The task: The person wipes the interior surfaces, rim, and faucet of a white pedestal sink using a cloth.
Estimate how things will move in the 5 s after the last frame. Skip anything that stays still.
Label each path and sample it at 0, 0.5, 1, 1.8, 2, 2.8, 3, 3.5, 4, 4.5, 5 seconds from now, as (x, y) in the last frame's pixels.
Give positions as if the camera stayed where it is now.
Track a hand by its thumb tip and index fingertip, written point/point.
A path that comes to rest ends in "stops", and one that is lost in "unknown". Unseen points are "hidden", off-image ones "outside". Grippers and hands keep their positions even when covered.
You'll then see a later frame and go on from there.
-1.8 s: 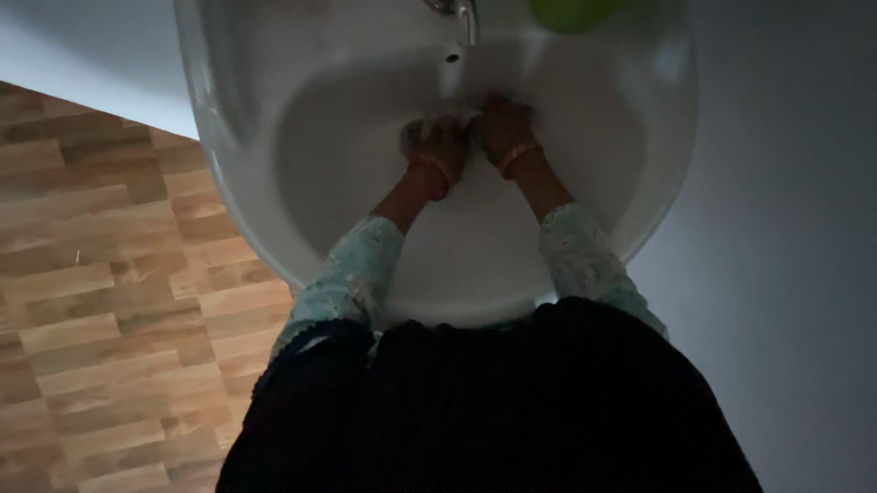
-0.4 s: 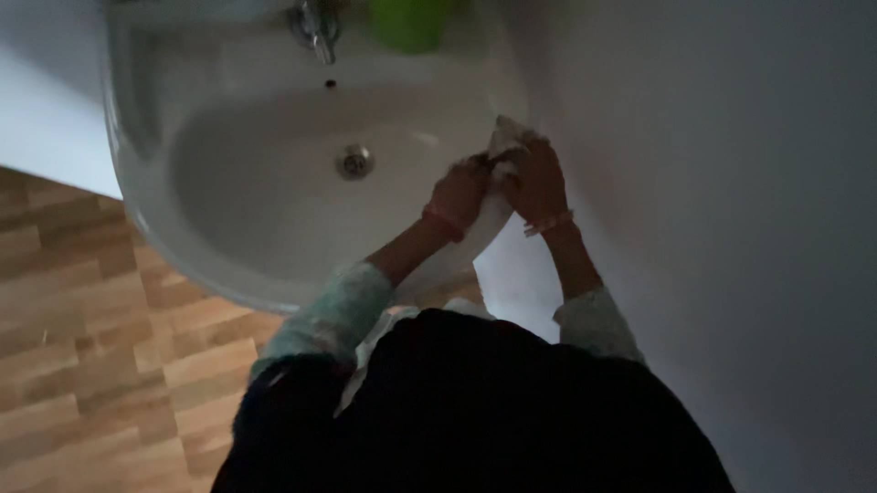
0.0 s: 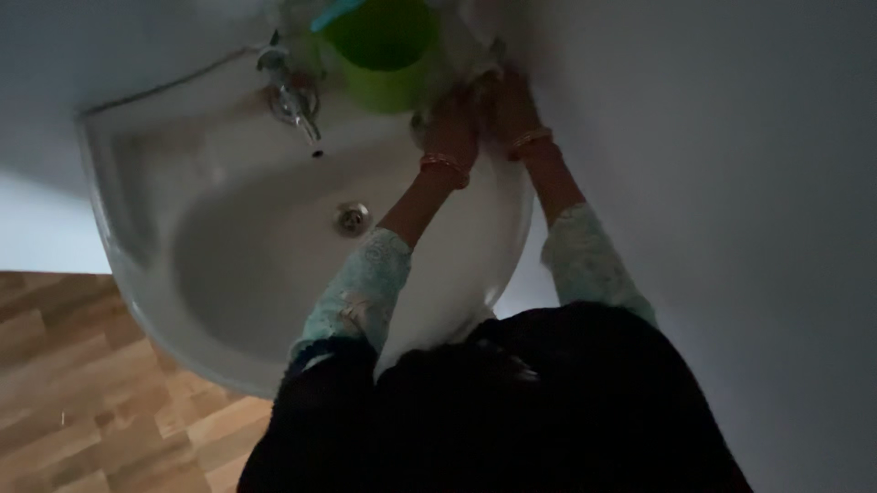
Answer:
white patterned cloth: (474, 77) (465, 117) (489, 220) (338, 432) (292, 437) (237, 471) (189, 455) (67, 356) (34, 305) (54, 372) (192, 431)
left hand: (470, 114)/(471, 81) (454, 168)/(465, 130) (463, 289)/(474, 251) (340, 458)/(340, 435) (294, 456)/(301, 440) (243, 482)/(247, 471) (196, 467)/(195, 453) (82, 380)/(46, 370) (64, 339)/(48, 330) (97, 409)/(58, 394) (162, 474)/(140, 451)
right hand: (482, 99)/(481, 81) (487, 132)/(476, 115) (500, 240)/(495, 229) (369, 463)/(351, 463) (325, 472)/(296, 469) outside (247, 479)/(195, 472) (105, 343)/(70, 345) (60, 325)/(39, 321) (61, 400)/(34, 398) (233, 406)/(218, 384)

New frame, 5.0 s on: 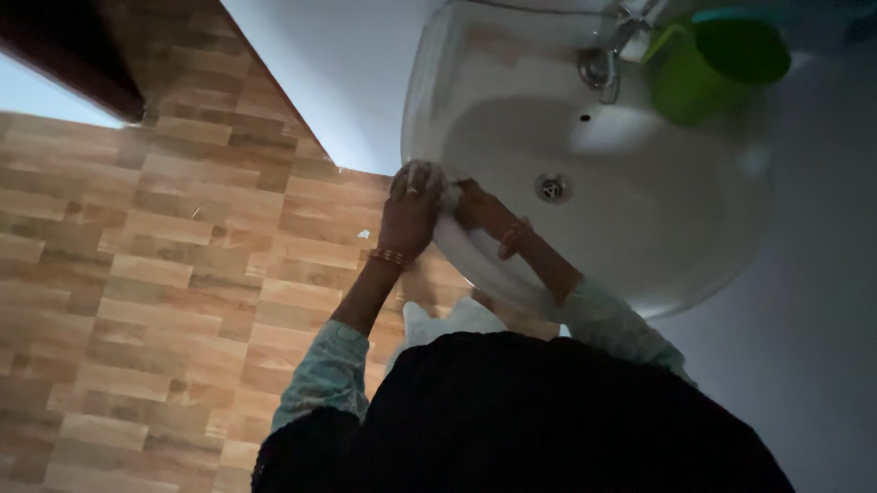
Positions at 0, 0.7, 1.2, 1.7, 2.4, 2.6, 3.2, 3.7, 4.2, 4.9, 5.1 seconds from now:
white patterned cloth: (444, 193) (486, 213) (539, 186) (580, 243) (573, 283) (542, 246) (568, 190) (572, 259) (565, 260) (551, 171) (561, 172)
left hand: (433, 201)/(439, 171) (486, 233)/(484, 212) (525, 227)/(520, 214) (550, 260)/(537, 252) (551, 283)/(530, 287) (523, 274)/(519, 253) (548, 230)/(552, 192) (553, 266)/(539, 263) (548, 261)/(535, 261) (546, 171)/(525, 167) (552, 169)/(534, 172)
right hand: (460, 202)/(457, 179) (491, 236)/(484, 227) (573, 213)/(557, 195) (586, 258)/(580, 244) (593, 289)/(576, 268) (554, 271)/(537, 247) (585, 208)/(571, 194) (586, 264)/(573, 250) (581, 269)/(564, 252) (559, 179)/(564, 159) (570, 184)/(574, 164)

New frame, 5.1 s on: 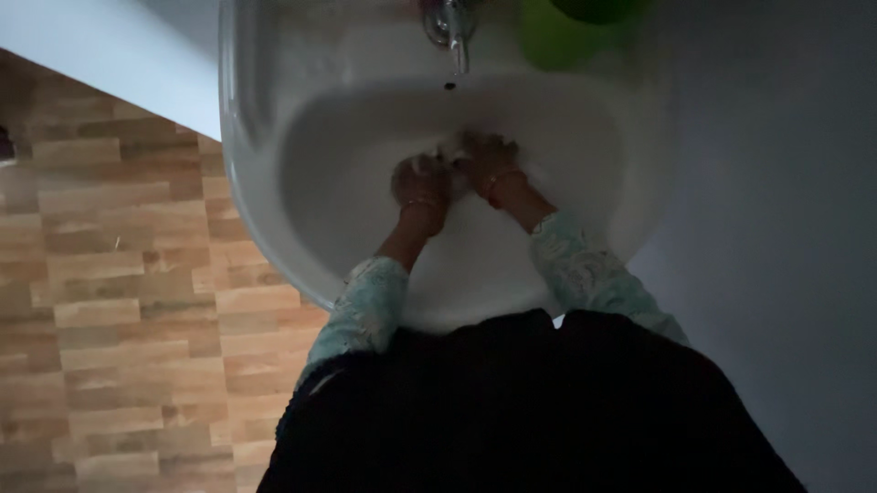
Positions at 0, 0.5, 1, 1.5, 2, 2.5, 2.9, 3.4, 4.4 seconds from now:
white patterned cloth: (447, 157) (458, 231) (481, 250) (567, 242) (457, 279) (328, 189) (340, 180) (513, 246) (465, 242)
left hand: (433, 159)/(420, 164) (436, 233)/(435, 224) (461, 266)/(460, 256) (546, 260)/(542, 247) (451, 299)/(448, 273) (323, 207)/(334, 177) (335, 191)/(339, 163) (500, 269)/(498, 251) (447, 255)/(443, 248)
right hand: (460, 168)/(461, 143) (473, 238)/(473, 228) (493, 282)/(486, 266) (577, 277)/(577, 260) (480, 308)/(478, 297) (345, 221)/(352, 202) (362, 204)/(367, 186) (536, 265)/(530, 247) (480, 255)/(471, 238)

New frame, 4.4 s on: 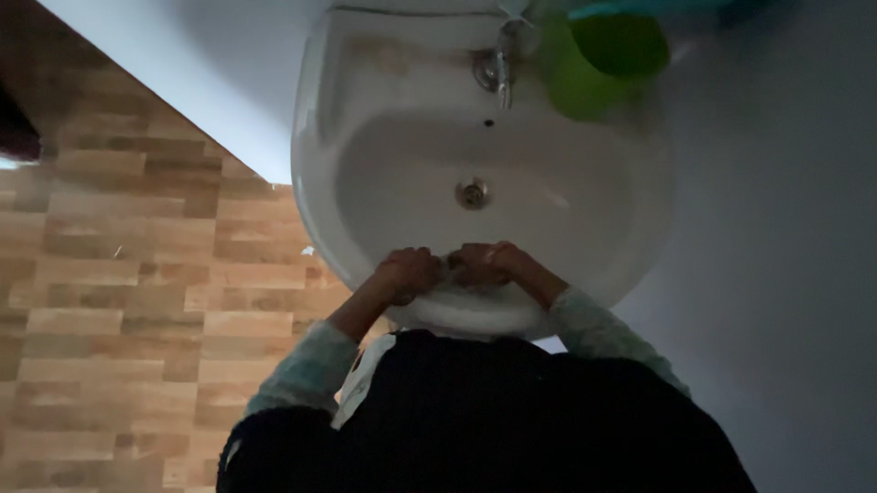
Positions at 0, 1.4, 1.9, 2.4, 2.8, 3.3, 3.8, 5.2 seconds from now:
white patterned cloth: (447, 270) (424, 76) (485, 35) (494, 54) (466, 188) (459, 171) (459, 194) (469, 200)
left hand: (428, 279)/(426, 272) (402, 119)/(398, 90) (469, 77)/(470, 47) (476, 104)/(479, 87) (445, 205)/(445, 198) (433, 214)/(445, 186) (443, 233)/(441, 215) (455, 248)/(454, 237)
right hand: (458, 283)/(453, 267) (428, 123)/(416, 116) (488, 70)/(486, 49) (487, 81)/(487, 71) (464, 199)/(469, 184) (460, 203)/(471, 174) (462, 215)/(459, 189) (488, 233)/(480, 201)

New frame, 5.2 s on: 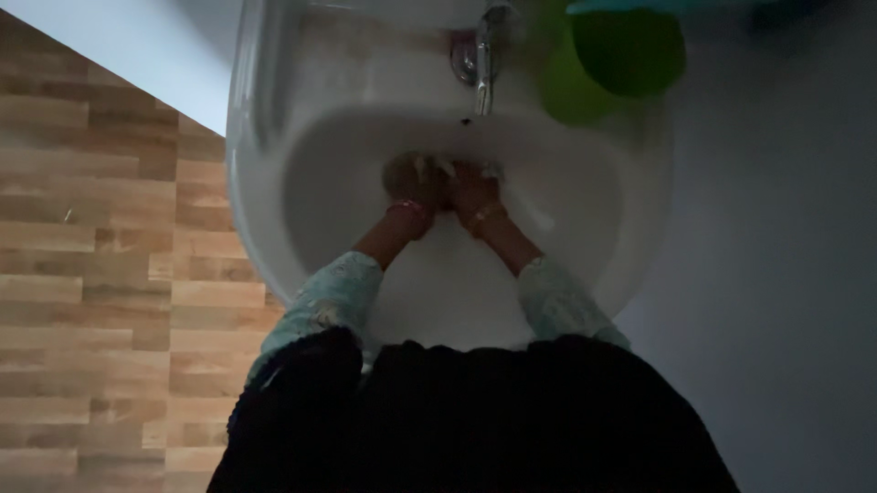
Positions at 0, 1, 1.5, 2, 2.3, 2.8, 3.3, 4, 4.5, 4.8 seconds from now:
white patterned cloth: (436, 170) (411, 245) (433, 174) (437, 214) (439, 283) (376, 233) (372, 200) (418, 299) (328, 299) (267, 241)
left hand: (423, 220)/(423, 209) (408, 264)/(419, 253) (424, 212)/(438, 171) (427, 252)/(424, 242) (428, 308)/(416, 300) (372, 257)/(374, 245) (348, 219)/(344, 222) (388, 300)/(390, 291) (317, 328)/(331, 312) (255, 268)/(272, 241)
right hand: (454, 202)/(446, 170) (449, 278)/(438, 255) (445, 198)/(443, 171) (470, 234)/(464, 213) (461, 294)/(432, 274) (408, 270)/(406, 258) (397, 233)/(380, 197) (430, 293)/(422, 277) (358, 346)/(352, 322) (292, 302)/(286, 269)

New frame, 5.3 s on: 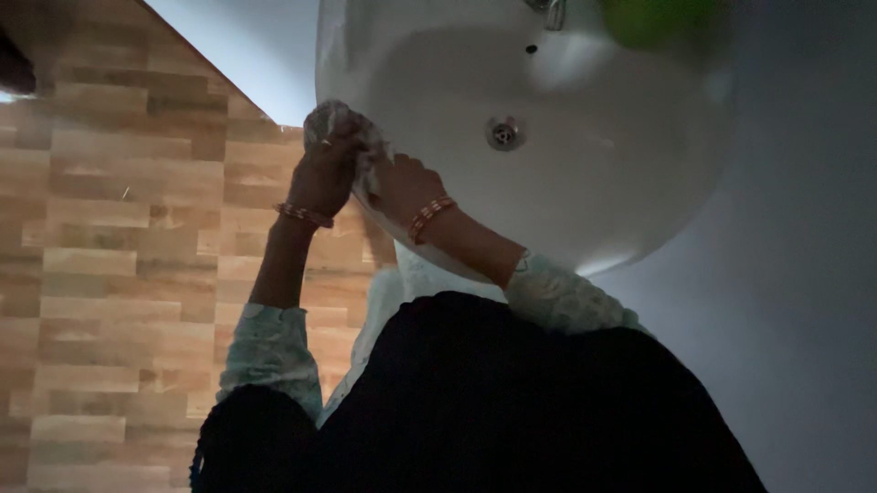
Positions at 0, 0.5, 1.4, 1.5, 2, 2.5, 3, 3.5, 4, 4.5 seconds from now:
white patterned cloth: (359, 142) (447, 236) (332, 195) (313, 172) (310, 149) (429, 220) (530, 259) (479, 201) (478, 111) (489, 189)
left hand: (349, 162)/(363, 146) (441, 253)/(451, 226) (329, 219)/(340, 189) (309, 198)/(322, 168) (313, 162)/(319, 146) (428, 238)/(434, 205) (517, 279)/(512, 271) (462, 210)/(466, 205) (487, 141)/(477, 129) (485, 188)/(481, 175)
right hand: (373, 200)/(385, 169) (468, 275)/(466, 234) (352, 252)/(352, 215) (329, 234)/(335, 197) (330, 198)/(336, 175) (460, 249)/(446, 219) (544, 283)/(537, 255) (490, 211)/(499, 196) (502, 156)/(498, 123) (500, 198)/(501, 189)

